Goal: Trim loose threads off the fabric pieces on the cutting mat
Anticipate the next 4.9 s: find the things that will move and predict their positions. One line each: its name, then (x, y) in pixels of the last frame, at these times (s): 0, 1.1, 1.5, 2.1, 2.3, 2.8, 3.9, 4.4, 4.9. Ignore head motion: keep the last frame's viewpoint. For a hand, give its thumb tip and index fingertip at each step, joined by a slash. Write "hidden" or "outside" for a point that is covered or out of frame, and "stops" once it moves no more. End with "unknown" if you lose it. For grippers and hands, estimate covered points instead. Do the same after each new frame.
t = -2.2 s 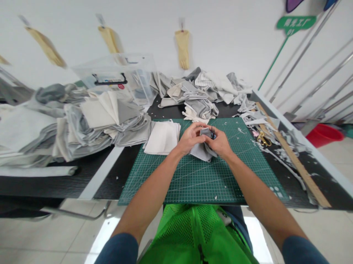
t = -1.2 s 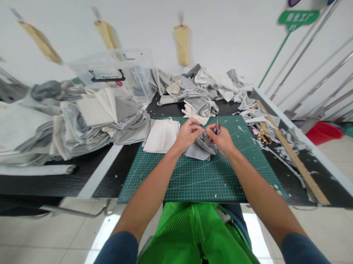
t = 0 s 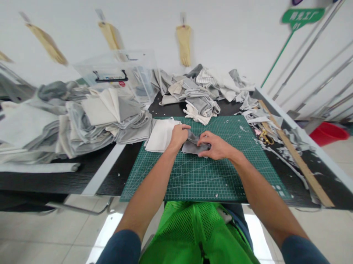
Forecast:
gray fabric piece: (194, 145) (205, 143) (205, 149) (198, 149) stops
small dark thread snips: hidden (229, 126) (214, 133) (215, 131) (215, 132) (208, 129) (211, 133) (211, 133) (213, 132)
left hand: (186, 133)/(191, 129) (195, 130)/(193, 132) (204, 135)/(200, 128) (203, 131)/(204, 131) (204, 133)/(205, 133) (202, 131)/(203, 131) stops
right hand: (200, 155)/(198, 146) (218, 125)/(218, 125) (204, 132)/(206, 132) (205, 132)/(205, 131) (205, 132)/(206, 133) (208, 132)/(205, 128) (205, 134)/(203, 132) (205, 134)/(203, 133) (206, 132)/(207, 131)

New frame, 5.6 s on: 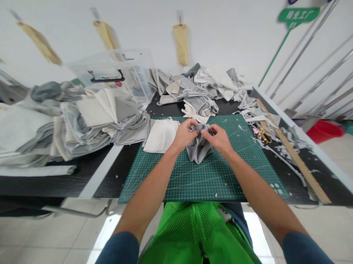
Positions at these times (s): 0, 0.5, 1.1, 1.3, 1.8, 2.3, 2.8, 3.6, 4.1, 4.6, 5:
gray fabric piece: (199, 145) (196, 143) (195, 146) (195, 147) (193, 150) (193, 150) (191, 149) (196, 147) (192, 145) (193, 149) (193, 152)
small dark thread snips: (211, 131) (216, 128) (214, 130) (214, 131) (211, 131) (213, 130) (206, 141) (217, 128) (208, 136) (217, 130) (216, 130)
left hand: (198, 133)/(198, 127) (189, 130)/(191, 129) (198, 135)/(200, 132) (202, 135)/(201, 132) (202, 131)/(201, 131) (202, 133)/(202, 133) (190, 131)/(192, 130) (198, 136)/(200, 125) (191, 122)/(191, 127) (197, 133)/(192, 139) (205, 135)/(203, 132)
right hand: (202, 131)/(207, 135) (209, 129)/(207, 128) (206, 130)/(206, 131) (206, 129)/(204, 131) (204, 131)/(206, 128) (205, 130)/(206, 134) (202, 144)/(203, 145) (207, 130)/(208, 130) (198, 141)/(200, 135) (207, 128)/(206, 128) (206, 130)/(205, 131)

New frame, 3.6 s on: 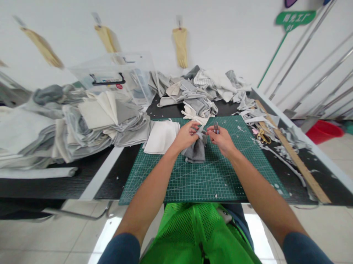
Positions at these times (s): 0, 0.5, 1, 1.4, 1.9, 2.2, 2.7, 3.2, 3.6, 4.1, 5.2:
gray fabric piece: (195, 148) (192, 146) (193, 150) (193, 153) (192, 152) (192, 151) (192, 151) (192, 151) (192, 151) (192, 150) (190, 142)
small dark thread snips: (216, 129) (207, 137) (216, 131) (215, 131) (214, 131) (211, 131) (207, 131) (207, 131) (207, 131) (210, 131) (206, 140)
left hand: (198, 137)/(200, 126) (191, 124)/(191, 128) (197, 134)/(192, 140) (205, 136)/(202, 133) (203, 133)/(202, 131) (201, 129)/(201, 128) (202, 130)/(203, 130) (202, 130)/(203, 130) (202, 130)/(203, 131) (200, 128)/(200, 129) (186, 133)/(186, 127)
right hand: (206, 131)/(207, 131) (198, 142)/(200, 137) (206, 129)/(205, 129) (205, 131)/(205, 132) (205, 131)/(205, 131) (205, 132)/(204, 126) (205, 133)/(202, 125) (205, 133)/(201, 127) (205, 133)/(201, 127) (207, 131)/(204, 128) (203, 143)/(201, 144)

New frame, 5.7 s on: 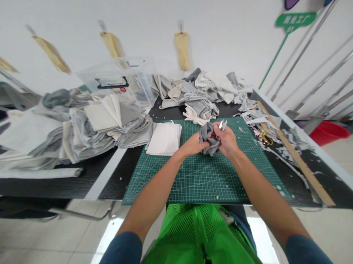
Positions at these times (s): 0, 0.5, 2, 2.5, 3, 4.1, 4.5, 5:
gray fabric piece: (210, 139) (184, 137) (144, 121) (130, 122) (135, 116) (137, 123) stops
small dark thread snips: (222, 126) (203, 140) (155, 125) (159, 125) (163, 125) (210, 122) (210, 125) (210, 129)
stack of flat white fabric pieces: (164, 139) (164, 139) (145, 117) (136, 118) (147, 119) stops
cream fabric piece: (195, 115) (195, 115) (195, 115) (195, 115) (195, 115) (194, 114) (193, 121) (201, 130)
left hand: (211, 145)/(213, 133) (184, 129)/(179, 125) (140, 126)/(141, 121) (128, 128)/(127, 124) (149, 126)/(148, 119) (201, 122)/(203, 124) (185, 116)/(187, 119) (199, 125)/(200, 128)
right hand: (214, 126)/(213, 126) (196, 138)/(194, 137) (150, 129)/(152, 124) (133, 130)/(135, 126) (159, 126)/(160, 124) (205, 121)/(204, 123) (205, 119)/(204, 120) (205, 130)/(202, 124)

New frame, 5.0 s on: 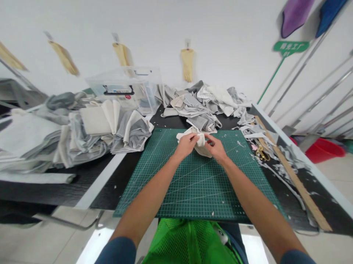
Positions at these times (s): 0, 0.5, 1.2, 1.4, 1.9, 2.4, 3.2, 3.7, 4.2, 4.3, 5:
small dark thread snips: (209, 142) (212, 143) (215, 144) (207, 148) (213, 147) stops
cream fabric piece: (200, 142) (205, 158) (199, 167) (199, 173) (200, 176) (200, 177) (200, 177) (200, 178) (198, 179) stops
left hand: (199, 137)/(200, 140) (196, 151)/(196, 149) (193, 144)/(192, 135) (197, 146)/(196, 137) (201, 150)/(202, 135) (205, 150)/(205, 150) (205, 148)/(202, 149) (202, 151)/(204, 152) (203, 151)/(203, 144) (204, 150)/(203, 145) (203, 147)/(204, 146)
right hand: (204, 143)/(201, 137) (217, 139)/(215, 146) (209, 147)/(211, 138) (198, 154)/(202, 139) (204, 147)/(204, 143) (205, 149)/(205, 144) (208, 145)/(207, 146) (205, 146)/(205, 144) (206, 145)/(204, 147) (206, 145)/(204, 148) (208, 146)/(207, 146)

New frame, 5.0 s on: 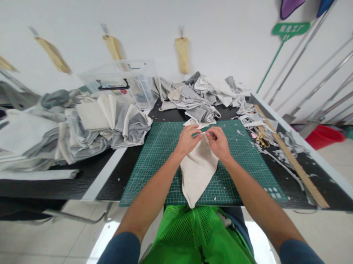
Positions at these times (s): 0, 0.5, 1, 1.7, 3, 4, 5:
small dark thread snips: (214, 136) (212, 138) (214, 136) (212, 137) (206, 137) (209, 138) (210, 138)
right hand: (207, 134)/(206, 135) (202, 136)/(204, 135) (206, 134)/(204, 136) (205, 135)/(205, 132) (204, 139)/(201, 128) (203, 138)/(201, 130) (205, 137)/(201, 132)

